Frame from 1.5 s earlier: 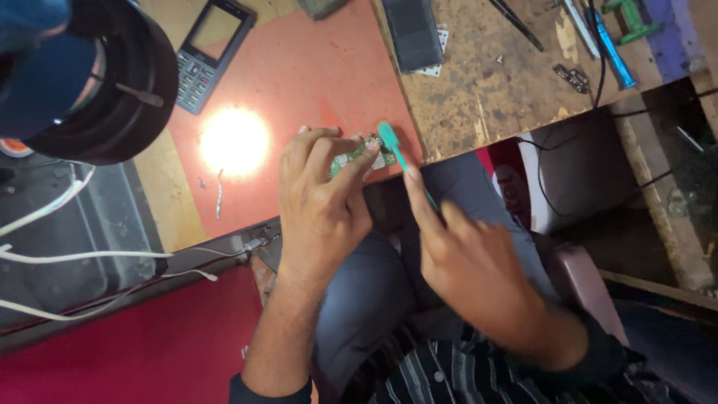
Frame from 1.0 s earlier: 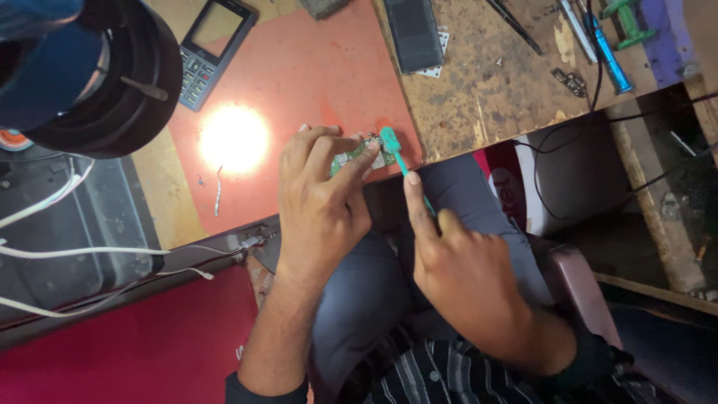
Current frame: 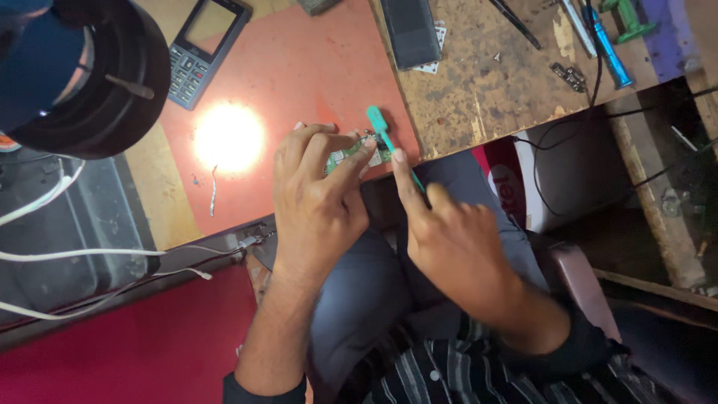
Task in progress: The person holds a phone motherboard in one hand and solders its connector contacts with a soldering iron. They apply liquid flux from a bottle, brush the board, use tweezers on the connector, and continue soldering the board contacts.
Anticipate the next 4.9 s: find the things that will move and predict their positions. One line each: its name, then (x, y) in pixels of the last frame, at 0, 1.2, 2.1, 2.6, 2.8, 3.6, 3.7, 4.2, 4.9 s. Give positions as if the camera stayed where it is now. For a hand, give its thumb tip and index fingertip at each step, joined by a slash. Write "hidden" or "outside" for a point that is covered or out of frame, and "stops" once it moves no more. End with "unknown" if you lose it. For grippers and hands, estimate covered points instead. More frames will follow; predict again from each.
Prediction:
green phone motherboard: (353, 157) (354, 153) (415, 288) (431, 324) (431, 330) (326, 161) (325, 150) (334, 142) (349, 143)
green toothbrush: (399, 159) (520, 9) (517, 2) stops
black metal tweezers: (509, 16) (509, 16) (509, 16) (509, 16) (509, 16) (509, 16) (509, 16) (509, 16) (510, 77)
left hand: (350, 176)/(370, 144) (355, 170)/(343, 122) (410, 312)/(394, 268) (419, 356)/(402, 296) (421, 363)/(404, 302) (320, 162)/(314, 139) (322, 146)/(321, 126) (347, 155)/(327, 106) (365, 153)/(346, 114)
right hand: (428, 234)/(411, 172) (518, 98)/(505, 43) (455, 253)/(451, 219) (480, 292)/(471, 259) (480, 300)/(475, 267) (537, 114)/(549, 101) (568, 66)/(575, 51) (566, 29)/(572, 22) (483, 72)/(506, 62)

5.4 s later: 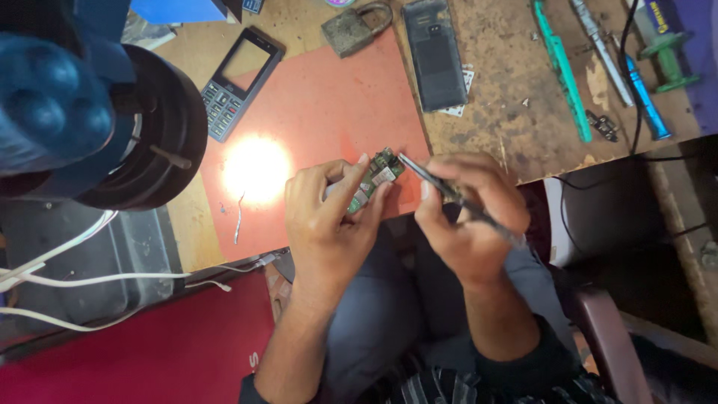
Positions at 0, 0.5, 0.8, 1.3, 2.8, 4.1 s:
black metal tweezers: (460, 199) (448, 211) (440, 213) (443, 215) (421, 212) (431, 209)
right hand: (428, 179)/(439, 161) (415, 189)/(439, 174) (404, 184)/(432, 177) (408, 188)/(435, 183) (396, 180)/(418, 189) (401, 179)/(426, 181)

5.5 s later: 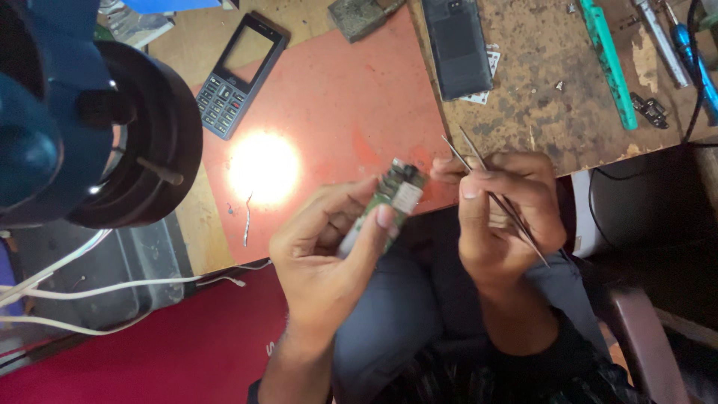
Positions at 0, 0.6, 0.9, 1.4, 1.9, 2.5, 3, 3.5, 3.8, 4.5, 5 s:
green phone motherboard: (383, 211) (438, 265) (443, 271) (446, 276) (444, 273) (370, 190) stops
black metal tweezers: (500, 199) (523, 236) (526, 238) (522, 236) (523, 237) (457, 216) (435, 207) (433, 205) stops
left hand: (385, 210)/(376, 182) (428, 273)/(414, 243) (434, 282)/(420, 252) (444, 294)/(421, 259) (437, 288)/(424, 255) (375, 188)/(364, 178) (373, 186)/(361, 161) stops
right hand: (468, 181)/(487, 171) (489, 238)/(494, 214) (500, 242)/(496, 219) (500, 243)/(490, 222) (501, 245)/(494, 224) (425, 194)/(446, 184) (414, 183)/(425, 179) (414, 183)/(422, 179) (413, 181)/(424, 172) stops

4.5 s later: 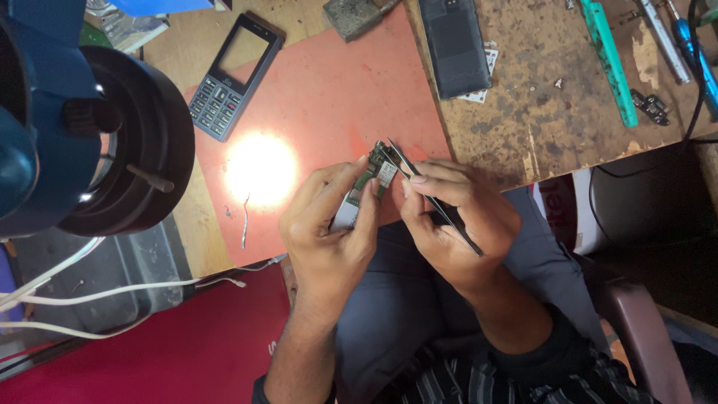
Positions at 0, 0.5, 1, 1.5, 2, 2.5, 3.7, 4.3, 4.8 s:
black metal tweezers: (434, 199) (432, 199) (436, 197) (439, 198) (435, 197) (440, 197) (526, 27) stops
flux paste syringe with green plunger: hidden hidden hidden hidden hidden hidden outside outside (464, 212)
right hand: (410, 176)/(421, 172) (408, 176)/(421, 172) (409, 176)/(422, 170) (412, 178)/(426, 171) (410, 177)/(423, 170) (411, 177)/(425, 172) outside (703, 170)/outside (486, 236)/(505, 230)

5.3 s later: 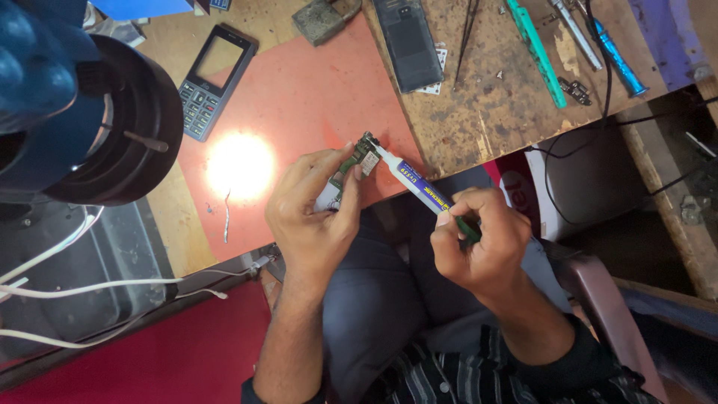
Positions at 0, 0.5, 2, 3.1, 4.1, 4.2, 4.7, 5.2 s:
flux paste syringe with green plunger: (424, 190) (425, 190) (421, 193) (517, 10) stops
right hand: (446, 214)/(462, 206) (447, 215)/(458, 207) (438, 221)/(452, 217) unknown

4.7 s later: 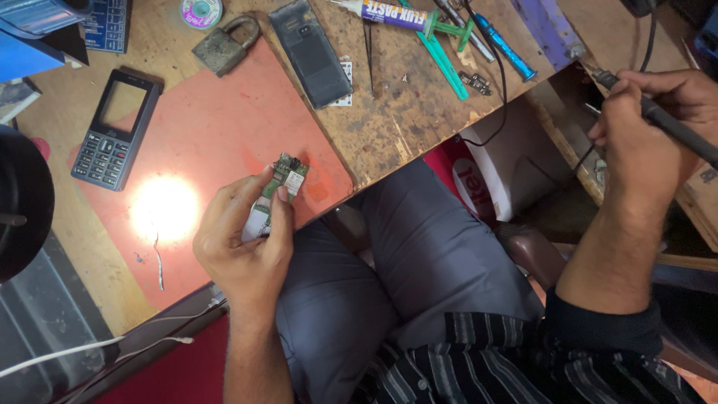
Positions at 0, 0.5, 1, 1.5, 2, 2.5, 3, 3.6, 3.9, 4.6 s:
soldering iron: (654, 112) (651, 110) (373, 194) (359, 217) stops
right hand: (623, 82)/(622, 78) (623, 77)/(624, 72) (340, 168)/(344, 154) (325, 193)/(330, 180) (322, 190)/(325, 178) stops

